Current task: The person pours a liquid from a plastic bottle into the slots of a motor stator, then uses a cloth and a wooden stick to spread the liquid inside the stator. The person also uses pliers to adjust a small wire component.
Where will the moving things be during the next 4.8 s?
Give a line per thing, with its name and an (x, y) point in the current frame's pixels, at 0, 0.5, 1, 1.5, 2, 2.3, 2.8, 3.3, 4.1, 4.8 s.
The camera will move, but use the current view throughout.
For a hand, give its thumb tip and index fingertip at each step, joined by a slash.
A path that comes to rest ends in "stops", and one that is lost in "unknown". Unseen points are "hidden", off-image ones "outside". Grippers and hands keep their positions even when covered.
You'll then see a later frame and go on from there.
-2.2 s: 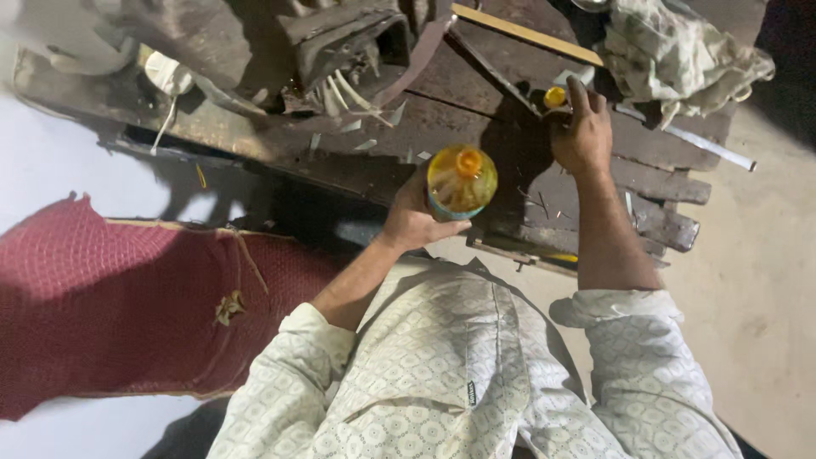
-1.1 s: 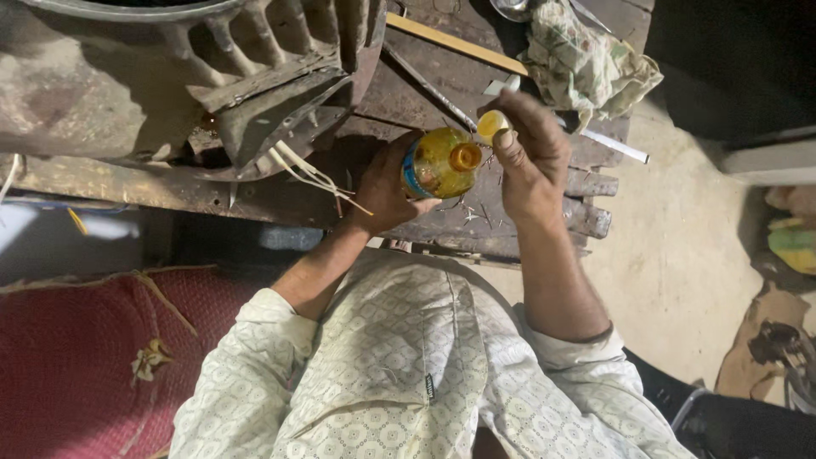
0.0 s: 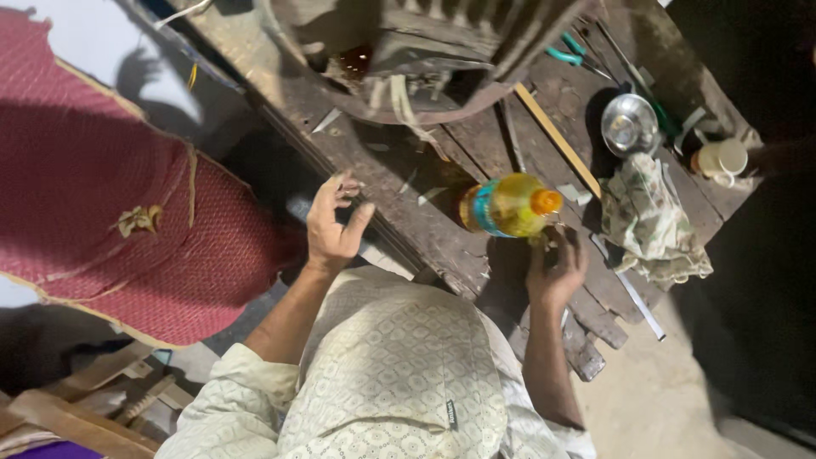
yellow bottle cap: (538, 240) hidden hidden hidden hidden hidden hidden hidden (523, 247) (523, 247)
large green-patterned rag: (650, 223) (650, 223) (650, 223) (650, 223) (650, 223) (650, 223) (650, 223) (650, 223) (650, 223) (596, 237)
left hand: (371, 209)/(345, 172) (267, 201)/(246, 176) (230, 217)/(224, 206) (235, 142)/(226, 125) (201, 32)/(203, 10) outside (224, 26)/(218, 28) (213, 43)/(225, 43) (256, 132)/(259, 138) (421, 313)/(443, 294)
right hand: (543, 243)/(556, 233) (427, 247)/(438, 237) (367, 195)/(383, 179) (358, 199)/(380, 186) (357, 193)/(375, 184) (367, 196)/(391, 181) (346, 195)/(365, 192) (345, 208)/(354, 205) (603, 304)/(612, 307) (618, 258)/(624, 248)

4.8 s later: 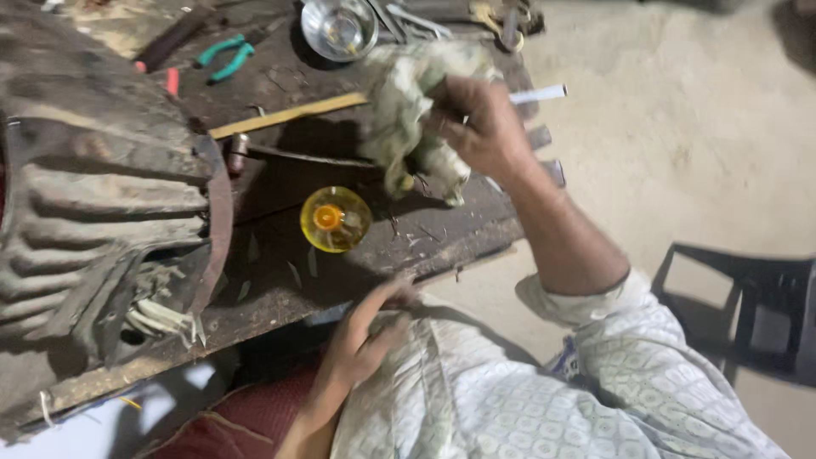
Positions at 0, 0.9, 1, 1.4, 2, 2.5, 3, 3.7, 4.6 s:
large green-patterned rag: (414, 115) (429, 164) (431, 166) (426, 178) (450, 139) (441, 135) (435, 160) (434, 164) (422, 178)
brass-handled scissors: (500, 19) (500, 19) (500, 19) (500, 19) (500, 19) (500, 19) (490, 15) (525, 38) (504, 148)
left hand: (403, 322)/(400, 288) (432, 213)/(420, 216) (437, 217)/(412, 205) (450, 221)/(406, 227) (453, 131)/(415, 143) (448, 140)/(423, 155) (486, 170)/(465, 174) (446, 185)/(431, 186) (488, 186)/(455, 202)

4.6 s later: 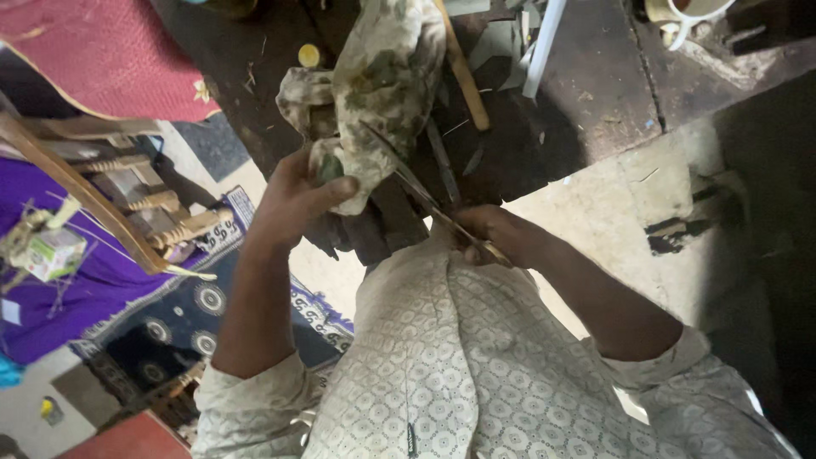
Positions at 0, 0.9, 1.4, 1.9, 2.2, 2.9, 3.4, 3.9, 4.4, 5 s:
large green-patterned rag: (376, 96) (351, 98) (361, 106) (363, 109) (358, 110) (337, 98) (346, 97) (364, 98) (402, 101) (402, 101)
small green-patterned cloth piece: hidden hidden hidden hidden hidden hidden hidden hidden (267, 178) (318, 182)
brass-handled scissors: (431, 204) (406, 192) (404, 194) (396, 196) (395, 198) (378, 204) (372, 182) (384, 175) (533, 87) (562, 73)
left hand: (356, 182)/(347, 145) (329, 168)/(298, 120) (348, 180)/(319, 127) (346, 195)/(324, 143) (332, 196)/(306, 140) (309, 151)/(295, 109) (328, 170)/(317, 130) (347, 201)/(342, 160) (272, 189)/(254, 144) (321, 194)/(296, 148)
right hand: (458, 240)/(453, 243) (443, 256)/(445, 242) (433, 248)/(440, 241) (421, 244)/(429, 242) (421, 256)/(427, 246) (423, 249)/(409, 255) (419, 228)/(405, 233) (414, 228)/(412, 223) (526, 147)/(560, 127) (425, 205)/(435, 171)

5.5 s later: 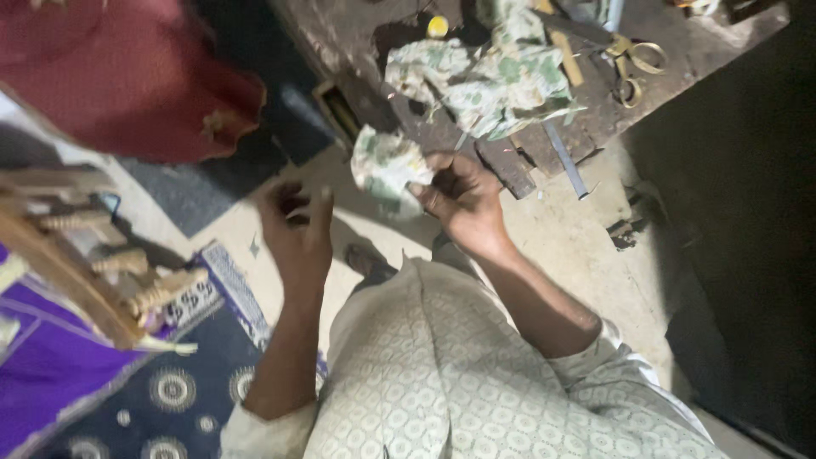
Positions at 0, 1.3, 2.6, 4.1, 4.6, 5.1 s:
large green-patterned rag: (491, 83) (491, 83) (455, 70) hidden hidden hidden
small green-patterned cloth piece: (389, 170) (328, 126) (159, 49) (162, 97) (198, 135) (174, 126)
wooden tool drawer: hidden hidden hidden (324, 173) (289, 193) (281, 188)
left hand: (340, 196)/(311, 180) (303, 131)/(296, 121) (159, 37)/(170, 28) (172, 103)/(189, 95) (206, 144)/(223, 134) (183, 131)/(197, 123)
right hand: (412, 192)/(418, 173) (348, 125)/(363, 115) outside (294, 210)/(303, 210) (231, 260)/(240, 253) (329, 202)/(347, 198)

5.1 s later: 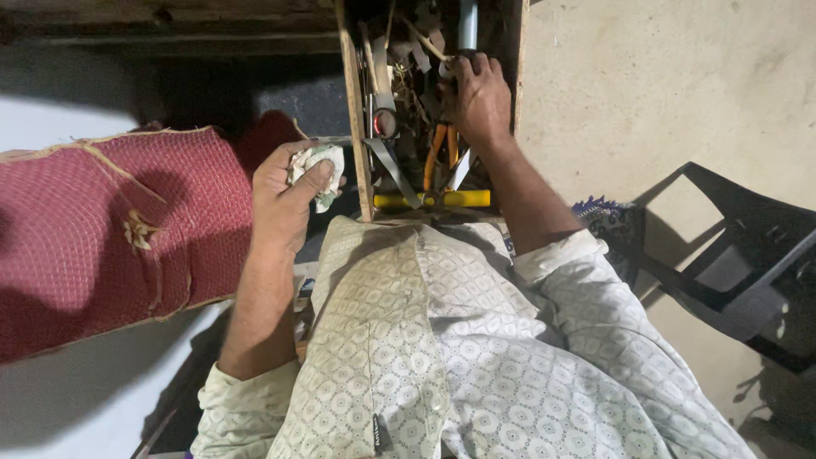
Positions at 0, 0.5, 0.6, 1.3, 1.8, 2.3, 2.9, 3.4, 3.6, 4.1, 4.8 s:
small green-patterned cloth piece: (318, 172) (314, 174) (322, 171) (343, 162) (348, 159) (342, 140) (352, 154) (308, 140) (318, 150) (311, 160) (319, 165)
long thin wooden stick: hidden hidden hidden hidden (423, 74) (417, 154) (423, 179) (469, 145) (460, 133) (486, 109) (483, 120)
short wooden stick: (433, 47) (440, 85) (437, 87) (412, 108) stops
left hand: (328, 166)/(323, 151) (324, 166)/(322, 155) (331, 163)/(328, 151) (354, 158)/(350, 141) (359, 156)/(358, 139) (353, 136)/(352, 116) (367, 151)/(362, 131) (336, 158)/(308, 103) (355, 179)/(315, 107) (342, 180)/(313, 126) (327, 153)/(308, 112)
right hand: (451, 87)/(460, 63) (450, 108)/(454, 84) (421, 80)/(419, 50) (399, 33)/(434, 38) (467, 172)/(469, 163) (503, 235)/(498, 222) (420, 186)/(419, 165) (435, 143)/(438, 137) (420, 137)/(422, 125) (410, 142)/(412, 124) (406, 138)/(415, 127)

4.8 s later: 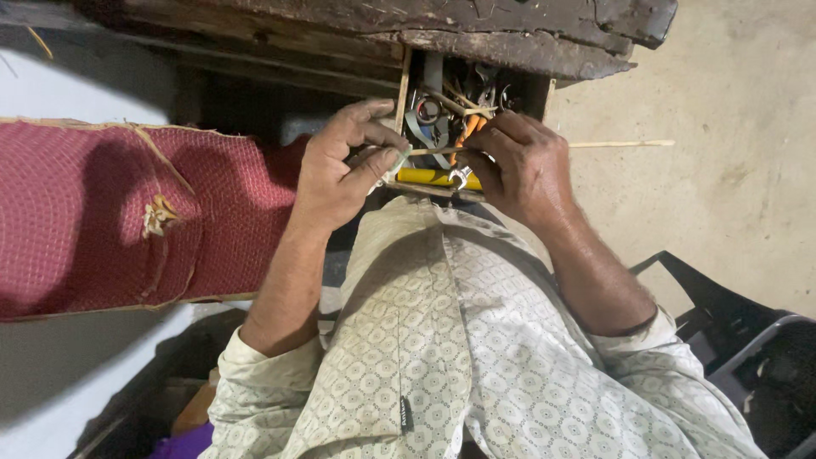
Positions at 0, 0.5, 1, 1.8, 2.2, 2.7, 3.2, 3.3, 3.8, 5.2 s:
small green-patterned cloth piece: (389, 163) (388, 163) (357, 165) (395, 87) (423, 82) (373, 60) (377, 51) (390, 36) (390, 55) (403, 58)
long thin wooden stick: (535, 147) (550, 145) (531, 109) outside outside outside outside outside outside outside
left hand: (398, 154)/(391, 117) (406, 174)/(404, 152) (381, 170)/(377, 157) (422, 86)/(413, 79) (437, 78)/(435, 69) (374, 52)/(376, 43) (384, 34)/(386, 24) (394, 26)/(395, 12) (395, 44)/(394, 27) (412, 47)/(411, 1)
right hand: (464, 155)/(474, 146) (467, 161)/(474, 154) (450, 152)/(455, 131) (448, 87)/(438, 51) (485, 44)/(465, 25) outside outside outside outside (479, 33)/(488, 28)

